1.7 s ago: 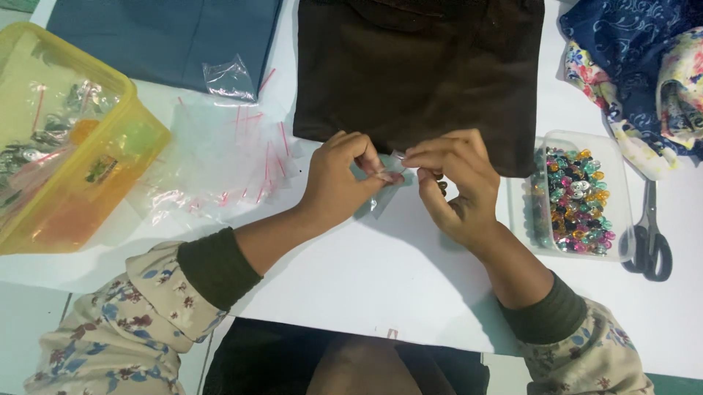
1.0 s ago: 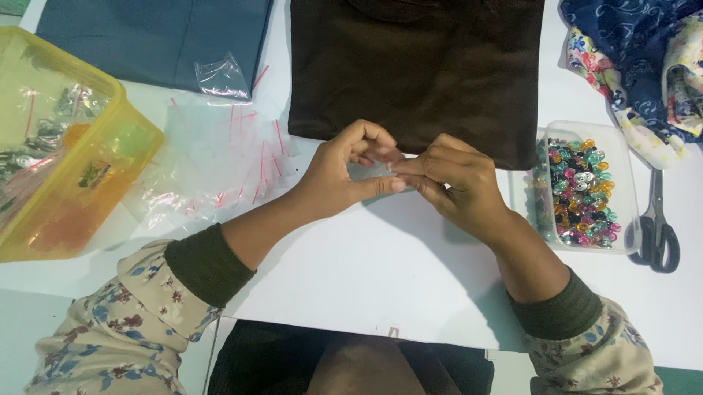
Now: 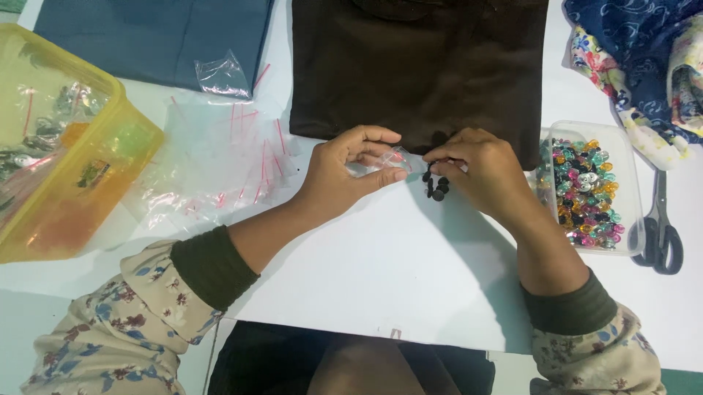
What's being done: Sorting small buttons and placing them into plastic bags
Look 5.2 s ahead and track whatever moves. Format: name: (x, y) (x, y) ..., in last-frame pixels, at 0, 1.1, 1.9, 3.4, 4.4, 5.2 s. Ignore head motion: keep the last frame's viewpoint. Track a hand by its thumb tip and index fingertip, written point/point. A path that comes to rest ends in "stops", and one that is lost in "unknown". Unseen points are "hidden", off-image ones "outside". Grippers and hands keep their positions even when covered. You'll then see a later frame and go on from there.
small clear zip bag: (384, 168) (390, 172) (396, 174) stops
dark round button: hidden (428, 175) (428, 175) (420, 152) hidden hidden
dark round button: hidden hidden hidden (434, 191) (429, 148) hidden
right hand: (433, 164)/(430, 156) (445, 163)/(442, 157) (420, 157)/(422, 149) (424, 152)/(423, 147) (429, 154)/(437, 143) (440, 183)/(437, 175)

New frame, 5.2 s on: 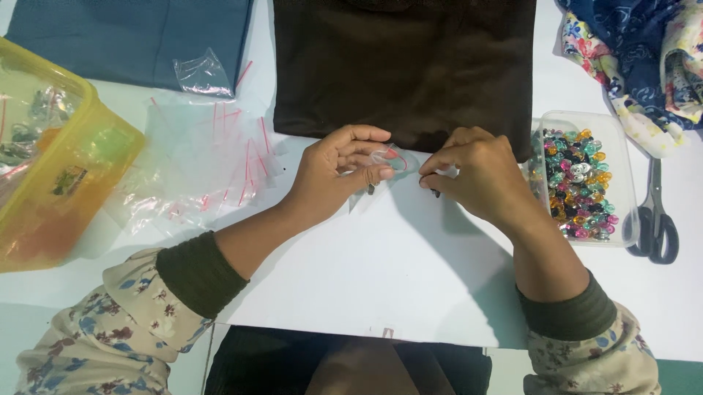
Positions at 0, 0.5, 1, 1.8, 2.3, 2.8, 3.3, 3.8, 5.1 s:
dark round button: (423, 179) (414, 147) hidden hidden hidden hidden hidden hidden hidden
dark round button: (434, 177) (434, 177) (427, 165) (418, 147) hidden hidden hidden hidden hidden
dark round button: (437, 187) (437, 187) (437, 187) (437, 187) (437, 187) (437, 188) (427, 152) hidden hidden
left hand: (392, 175)/(386, 137) (396, 180)/(389, 136) (396, 180)/(389, 137) (393, 177)/(389, 139) (394, 179)/(389, 139) (394, 177)/(389, 140) (395, 179)/(389, 139) (396, 183)/(387, 141) (400, 188)/(396, 139)
right hand: (428, 180)/(425, 172) (415, 148)/(424, 137) (405, 162)/(405, 152) (422, 148)/(423, 141) (420, 155)/(420, 143) (443, 182)/(443, 178) (432, 153)/(434, 143) (435, 172)/(433, 165) (407, 173)/(407, 163)

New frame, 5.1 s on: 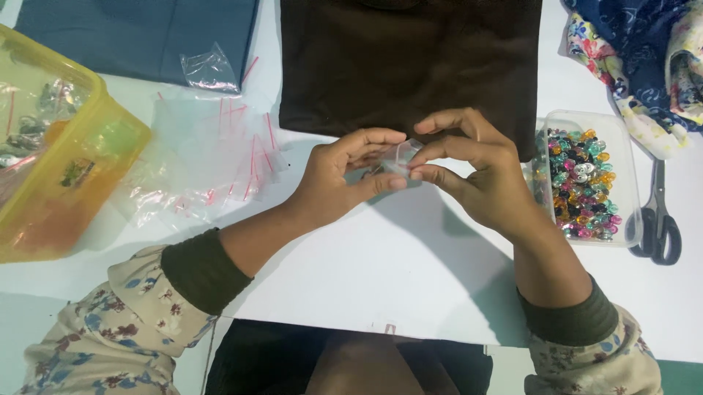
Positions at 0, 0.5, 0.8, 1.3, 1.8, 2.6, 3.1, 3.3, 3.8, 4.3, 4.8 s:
small clear zip bag: (395, 162) (395, 177) (374, 192) (294, 218) (35, 236) outside (11, 130) outside (0, 129) (0, 129) hidden
left hand: (405, 184)/(400, 136) (398, 177)/(408, 160) (386, 178)/(381, 180) (279, 201)/(292, 212) (43, 226)/(24, 231) outside outside outside outside (126, 106)/(145, 107) (503, 155)/(520, 163)
right hand: (412, 170)/(412, 160) (412, 151)/(417, 143) (384, 176)/(388, 151) (307, 211)/(298, 183) (58, 242)/(43, 231) outside (53, 140)/(52, 150) (56, 139)/(47, 143) (8, 100)/outside (352, 125)/(328, 121) (601, 158)/(592, 146)

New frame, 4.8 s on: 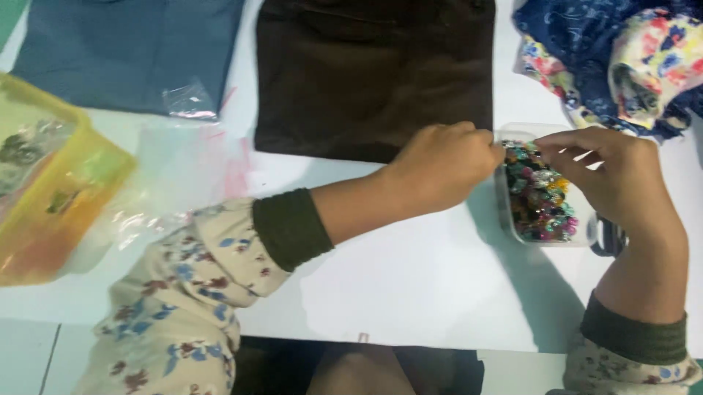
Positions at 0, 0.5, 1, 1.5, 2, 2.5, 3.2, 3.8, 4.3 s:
black and silver button: hidden hidden hidden hidden (544, 148) (543, 153) (532, 152) (470, 149) (389, 170)
silver round button: hidden hidden hidden hidden hidden hidden (531, 165) (479, 152) (398, 172)
left hand: (460, 159)/(476, 166) (513, 160)/(524, 169) (513, 162)/(526, 171) (515, 162)/(530, 160) (549, 148)/(550, 149) (540, 154)/(549, 151) (529, 152)/(537, 153) (470, 150)/(474, 146) (385, 169)/(388, 166)
right hand: (548, 157)/(540, 147) (557, 175)/(547, 161) (546, 184)/(537, 171) (539, 187)/(533, 171) (547, 163)/(555, 152) (556, 163)/(552, 154) (534, 167)/(534, 162) (489, 154)/(491, 150) (410, 173)/(409, 171)

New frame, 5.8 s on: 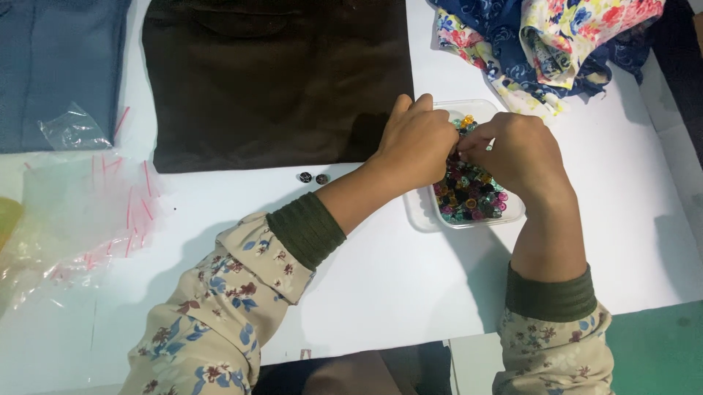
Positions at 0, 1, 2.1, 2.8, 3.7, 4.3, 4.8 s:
left hand: (439, 151)/(440, 156) (447, 140)/(443, 145) (443, 197)/(435, 169) (447, 137)/(464, 131) (462, 140)/(463, 135) (446, 142)/(453, 132) (448, 137)/(457, 124)
right hand: (469, 151)/(463, 145) (462, 147)/(465, 139) (456, 196)/(464, 176) (483, 152)/(467, 135) (470, 150)/(480, 79) (442, 181)/(434, 162) (442, 169)/(441, 159)

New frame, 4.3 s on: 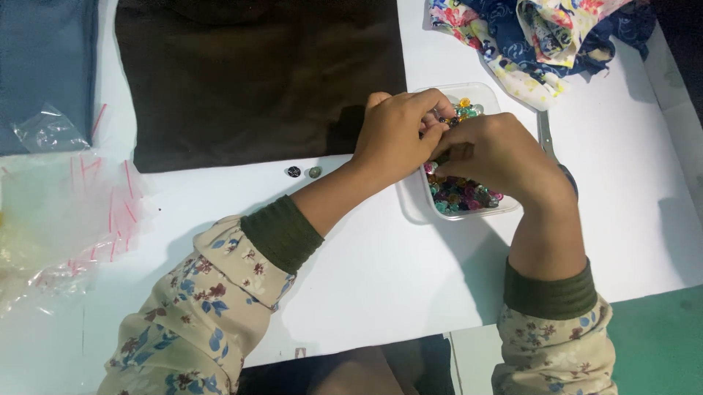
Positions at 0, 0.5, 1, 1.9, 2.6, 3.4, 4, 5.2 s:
dark metallic button: (448, 120) (446, 116) (353, 127) (282, 179) (288, 182) (294, 186) stops
dark metallic button: hidden (437, 153) (371, 121) (299, 179) (302, 180) stops
left hand: (441, 130)/(448, 119) (443, 125)/(451, 110) (342, 136)/(345, 128) (275, 185)/(273, 166) (363, 194)/(374, 181) (425, 163)/(440, 154) (454, 131)/(459, 122) (439, 136)/(451, 128)
right hand: (438, 171)/(429, 151) (437, 159)/(436, 148) (382, 129)/(374, 124) (306, 186)/(308, 182) (405, 113)/(404, 107) (457, 190)/(447, 148) (466, 148)/(462, 124) (474, 120)/(467, 100)

